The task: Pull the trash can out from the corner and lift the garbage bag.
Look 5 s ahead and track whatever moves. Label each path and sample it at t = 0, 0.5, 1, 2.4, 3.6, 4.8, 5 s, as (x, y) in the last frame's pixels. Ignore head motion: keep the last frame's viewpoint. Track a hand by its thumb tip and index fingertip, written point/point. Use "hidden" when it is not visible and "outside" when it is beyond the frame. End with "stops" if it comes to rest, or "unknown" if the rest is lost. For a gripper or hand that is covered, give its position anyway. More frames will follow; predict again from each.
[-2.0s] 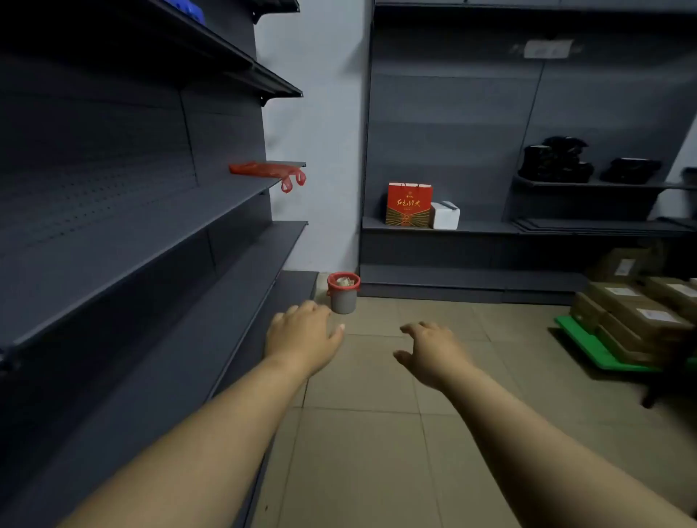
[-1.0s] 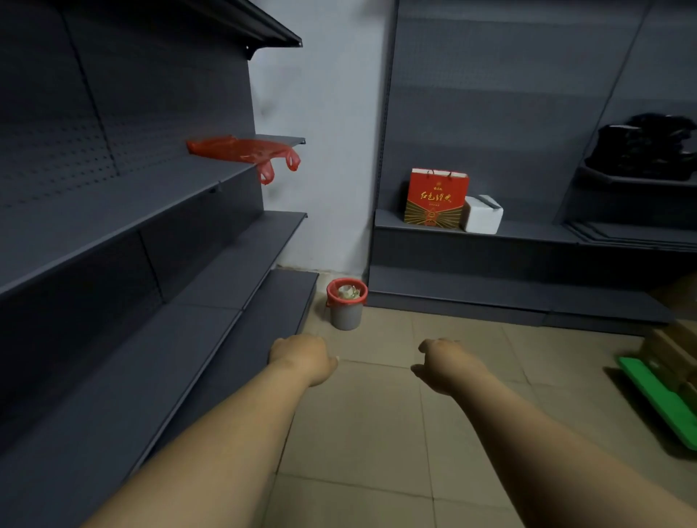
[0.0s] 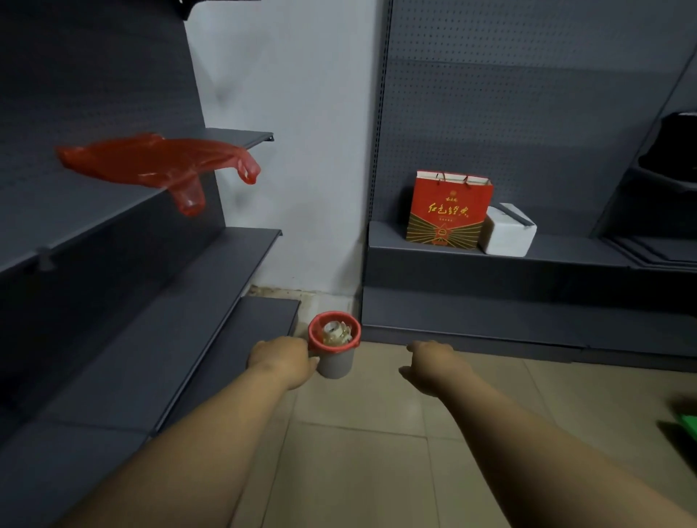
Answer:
left hand: (317, 353)/(302, 356) (317, 292)/(304, 298) (329, 251)/(322, 258) (318, 310)/(315, 318) (303, 333)/(313, 347) (306, 334)/(307, 332) (308, 331)/(310, 329)
right hand: (401, 365)/(412, 348) (386, 309)/(395, 303) (380, 257)/(382, 256) (349, 310)/(348, 309) (360, 336)/(355, 341) (359, 323)/(359, 324) (357, 319)/(357, 320)

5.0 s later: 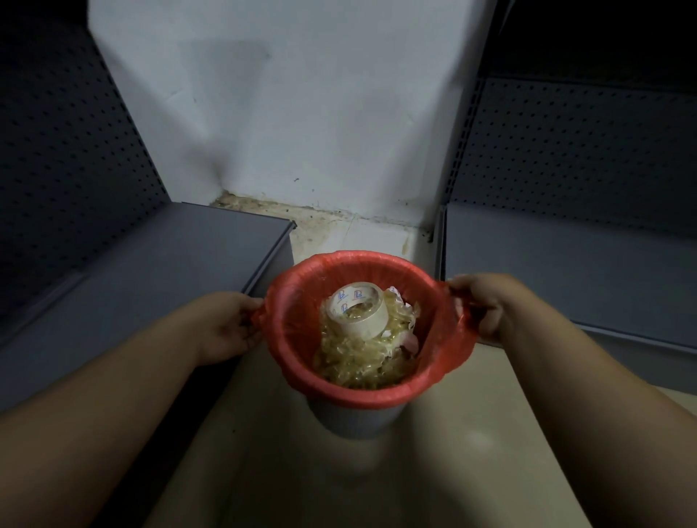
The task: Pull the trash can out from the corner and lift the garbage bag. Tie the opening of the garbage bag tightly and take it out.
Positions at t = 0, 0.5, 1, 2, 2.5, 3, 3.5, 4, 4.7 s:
filled red plastic garbage bag: (359, 330) (354, 327) (354, 320) (351, 317) (354, 310) (356, 308) (356, 307) (364, 306) (379, 319)
left hand: (267, 309)/(271, 304) (280, 288)/(280, 289) (249, 241)/(232, 258) (254, 203)/(266, 206) (237, 189)/(252, 189) (256, 180)/(279, 197) (301, 195)/(322, 205) (229, 196)/(256, 204) (430, 262)/(442, 268)
right hand: (449, 286)/(451, 292) (427, 256)/(427, 261) (456, 244)/(455, 239) (447, 220)/(443, 221) (469, 221)/(469, 222) (449, 223)/(455, 233) (434, 219)/(428, 217) (496, 215)/(488, 219) (399, 211)/(397, 213)

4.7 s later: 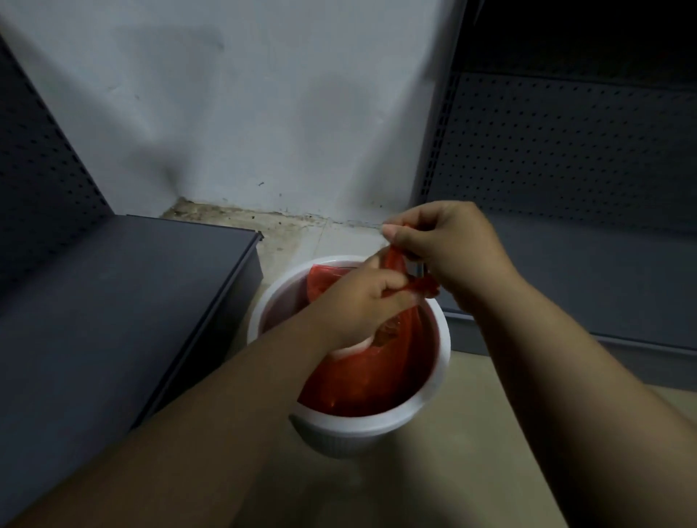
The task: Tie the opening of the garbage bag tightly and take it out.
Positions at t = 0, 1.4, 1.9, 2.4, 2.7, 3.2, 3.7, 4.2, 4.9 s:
filled red plastic garbage bag: (365, 359) (343, 359) (354, 355) (348, 356) (351, 361) (351, 359) (346, 349) (347, 356) (358, 369)
left hand: (420, 288)/(434, 293) (359, 284)/(348, 307) (330, 278)/(338, 285) (296, 299)/(285, 309) (317, 282)/(283, 243) (304, 261)/(325, 286) (289, 267)/(298, 297) (290, 273)/(301, 301) (391, 285)/(405, 295)
right hand: (381, 228)/(378, 231) (368, 308)/(366, 288) (398, 285)/(393, 292) (433, 302)/(441, 324) (412, 272)/(406, 291) (406, 274)/(387, 297) (401, 258)/(396, 290) (418, 273)/(412, 301) (406, 230)/(400, 260)

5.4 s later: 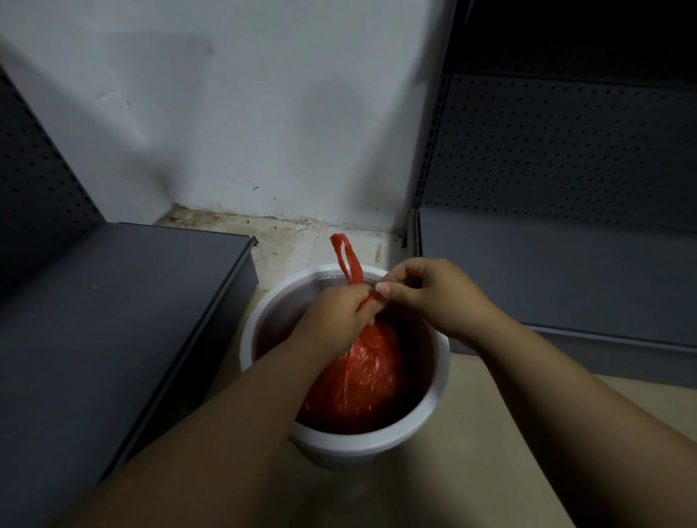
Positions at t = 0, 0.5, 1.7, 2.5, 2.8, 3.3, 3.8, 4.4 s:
filled red plastic garbage bag: (357, 376) (354, 379) (344, 381) (339, 381) (335, 381) (340, 372) (329, 375) (321, 373)
left hand: (384, 294)/(382, 311) (388, 302)/(382, 312) (361, 308)/(364, 315) (361, 315)/(355, 341) (355, 320)/(356, 335) (336, 301)/(332, 300) (335, 299)/(337, 302) (270, 286)/(269, 269)
right hand: (374, 285)/(378, 287) (374, 281)/(383, 295) (369, 319)/(369, 321) (355, 330)/(368, 322) (367, 326)/(367, 321) (396, 347)/(388, 347) (349, 340)/(356, 317) (353, 338)/(339, 315)

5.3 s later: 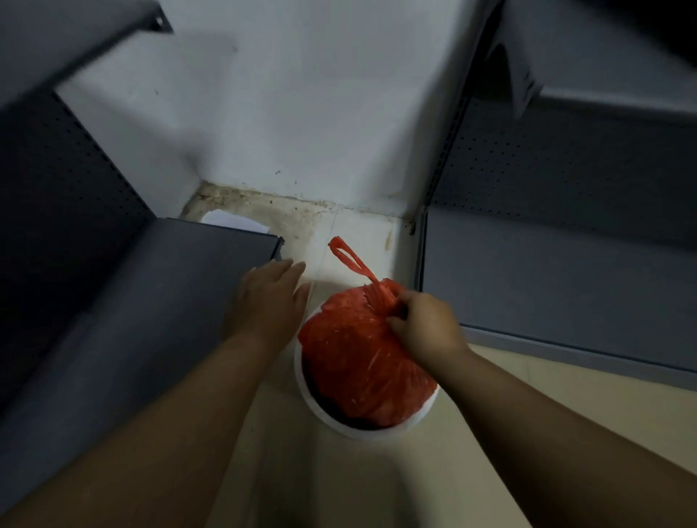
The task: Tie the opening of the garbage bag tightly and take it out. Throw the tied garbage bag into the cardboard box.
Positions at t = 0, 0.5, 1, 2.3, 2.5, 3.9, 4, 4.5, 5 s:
filled red plastic garbage bag: (363, 357) (555, 273) hidden hidden hidden hidden hidden hidden hidden

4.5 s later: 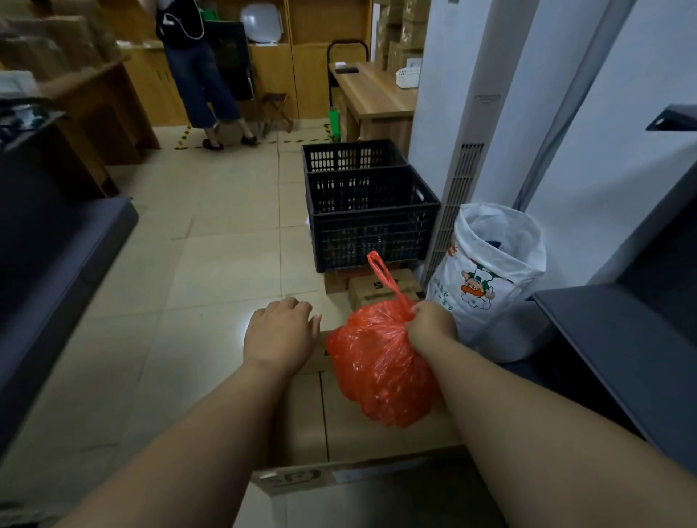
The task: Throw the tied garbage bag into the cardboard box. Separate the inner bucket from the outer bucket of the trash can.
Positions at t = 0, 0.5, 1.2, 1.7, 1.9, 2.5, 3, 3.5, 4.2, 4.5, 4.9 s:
filled red plastic garbage bag: (384, 363) (398, 373) hidden hidden hidden hidden hidden hidden hidden hidden hidden
left hand: (316, 311)/(307, 304) (402, 259)/(387, 263) (663, 288)/(643, 280) outside unknown
right hand: (417, 320)/(412, 317) (481, 288)/(478, 281) outside unknown

